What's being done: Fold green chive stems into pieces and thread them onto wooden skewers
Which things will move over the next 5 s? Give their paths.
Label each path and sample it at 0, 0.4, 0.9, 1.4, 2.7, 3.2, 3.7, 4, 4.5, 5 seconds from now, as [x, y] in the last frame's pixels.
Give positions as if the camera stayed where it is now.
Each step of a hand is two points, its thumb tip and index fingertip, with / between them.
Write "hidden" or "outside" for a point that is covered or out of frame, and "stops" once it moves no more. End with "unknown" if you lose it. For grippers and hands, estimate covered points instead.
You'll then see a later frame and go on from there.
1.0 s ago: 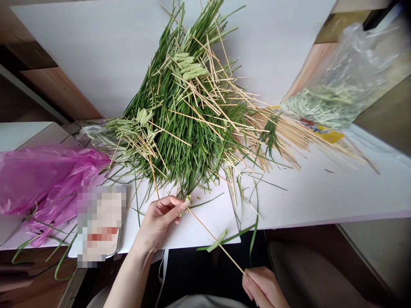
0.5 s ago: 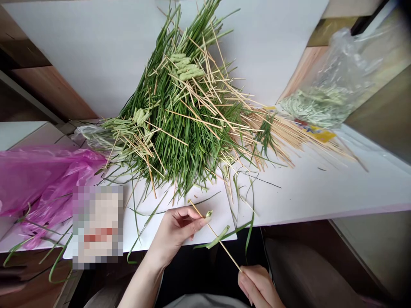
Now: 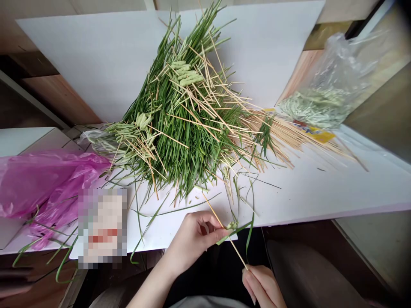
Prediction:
wooden skewer with green pieces: [227, 230] [234, 223] [227, 222] [219, 227] [219, 228] [220, 230] [220, 231] [217, 230] [221, 229] [223, 230]
short pale green stem piece: [231, 227] [231, 219] [224, 220] [218, 225] [218, 226] [219, 228] [218, 230] [216, 229] [220, 229] [223, 229]
short pale green stem piece: hidden hidden [195, 181] [196, 187] [198, 190] [201, 192] [198, 194] [195, 195] [198, 196] [199, 199]
left hand: [232, 231]/[222, 236] [200, 189]/[204, 187] [193, 184]/[192, 179] [193, 186]/[196, 188] [200, 193]/[195, 193] [204, 195]/[199, 197] [200, 198]/[194, 200] [195, 196]/[190, 201] [200, 198]/[194, 204] [202, 202]/[195, 209]

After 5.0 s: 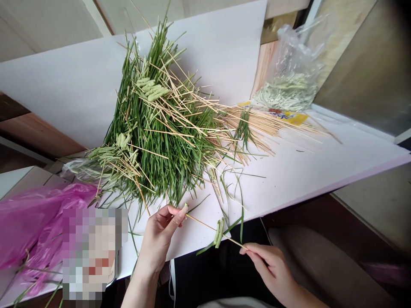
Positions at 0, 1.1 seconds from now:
short pale green stem piece: [185, 209] [203, 218]
left hand: [187, 212]/[183, 219] [205, 219]/[199, 228]
right hand: [248, 249]/[241, 256] [253, 256]/[242, 258]

